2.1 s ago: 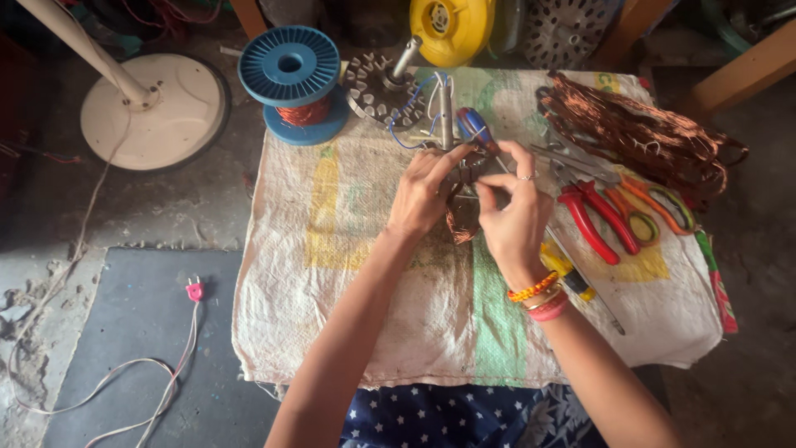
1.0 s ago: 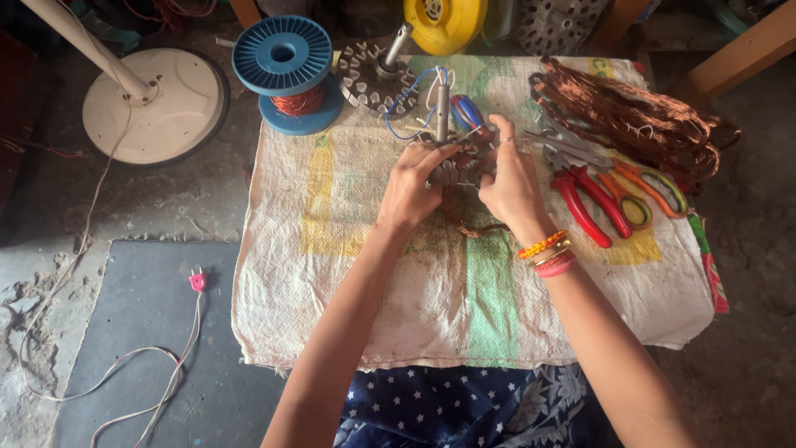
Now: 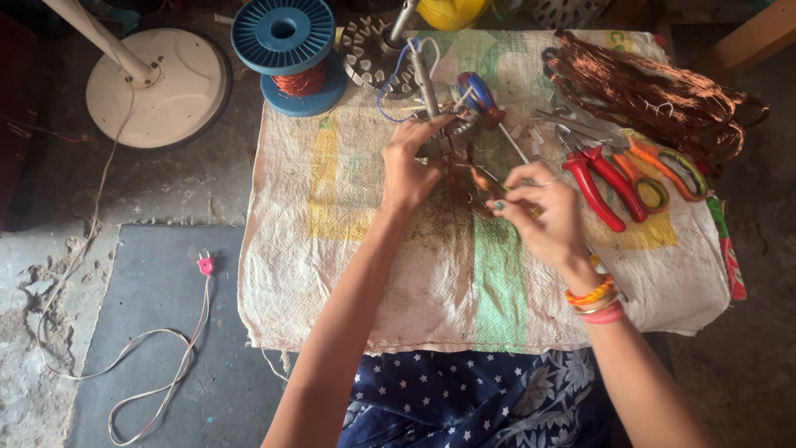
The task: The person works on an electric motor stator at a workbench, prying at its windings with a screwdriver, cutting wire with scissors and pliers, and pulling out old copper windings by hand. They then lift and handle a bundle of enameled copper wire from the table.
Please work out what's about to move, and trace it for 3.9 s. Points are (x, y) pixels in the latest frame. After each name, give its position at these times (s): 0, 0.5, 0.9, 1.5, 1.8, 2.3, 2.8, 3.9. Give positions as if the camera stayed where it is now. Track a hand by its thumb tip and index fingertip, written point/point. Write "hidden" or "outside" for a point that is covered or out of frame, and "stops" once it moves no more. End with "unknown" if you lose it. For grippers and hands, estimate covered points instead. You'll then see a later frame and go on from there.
loop of old copper winding: (479, 190) (503, 198) (480, 197) (485, 193) (476, 189) (486, 190) (485, 193) (492, 203)
left hand: (436, 153)/(448, 116) (440, 158)/(456, 124) (439, 163)/(458, 117) (447, 156)/(459, 112) (439, 165)/(457, 122) (447, 167)/(465, 128) (443, 162)/(456, 124) (447, 168)/(460, 108)
right hand: (506, 207)/(500, 193) (553, 173)/(567, 135) (492, 151)/(498, 103) (509, 185)/(517, 160) (497, 206)/(499, 186) (467, 164)/(482, 154) (517, 163)/(531, 162) (507, 143)/(508, 99)

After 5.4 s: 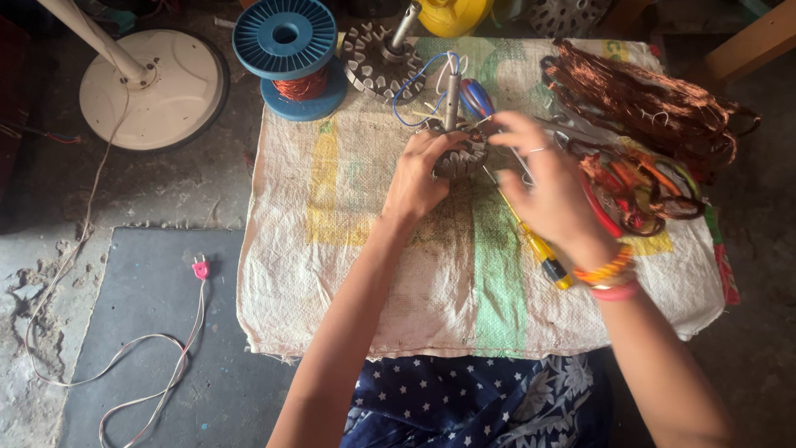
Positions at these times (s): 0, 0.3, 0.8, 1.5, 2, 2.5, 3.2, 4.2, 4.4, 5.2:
loop of old copper winding: (637, 193) (637, 193) (650, 187) (536, 152) (487, 196) (470, 184) (489, 192) (500, 179) (502, 178) (451, 163)
left hand: (437, 175)/(463, 134) (440, 176)/(466, 134) (442, 175)/(470, 128) (517, 160)/(527, 135) (415, 201)/(423, 205) (386, 181)/(388, 185) (409, 156)/(421, 172) (482, 159)/(491, 166) (440, 158)/(446, 185) (353, 143)/(358, 150)
right hand: (513, 177)/(509, 126) (490, 166)/(488, 123) (570, 147)/(590, 104) (577, 120)/(578, 88) (559, 170)/(559, 132) (568, 121)/(548, 130) (544, 193)/(589, 97) (533, 87)/(542, 82) (570, 76)/(574, 73) (530, 132)/(527, 119)

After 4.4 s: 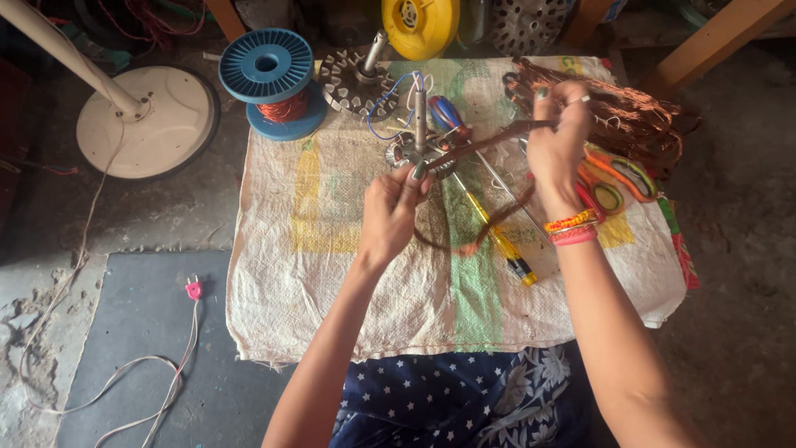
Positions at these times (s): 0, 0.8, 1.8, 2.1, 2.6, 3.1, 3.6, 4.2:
loop of old copper winding: (479, 187) (430, 175) (459, 168) (431, 197) (422, 207) (434, 217) (435, 198) (570, 100)
left hand: (421, 171)/(427, 196) (338, 161)/(343, 167) (369, 177)/(368, 176) (336, 183)/(334, 188) (331, 192)/(311, 211) (348, 240)/(340, 252) (343, 202)/(335, 221) (368, 125)/(367, 102)
right hand: (536, 91)/(539, 88) (504, 143)/(501, 132) (419, 228)/(420, 189) (450, 227)/(437, 225) (517, 216)/(502, 211) (520, 209)/(526, 194) (521, 204)/(524, 169) (653, 105)/(639, 75)

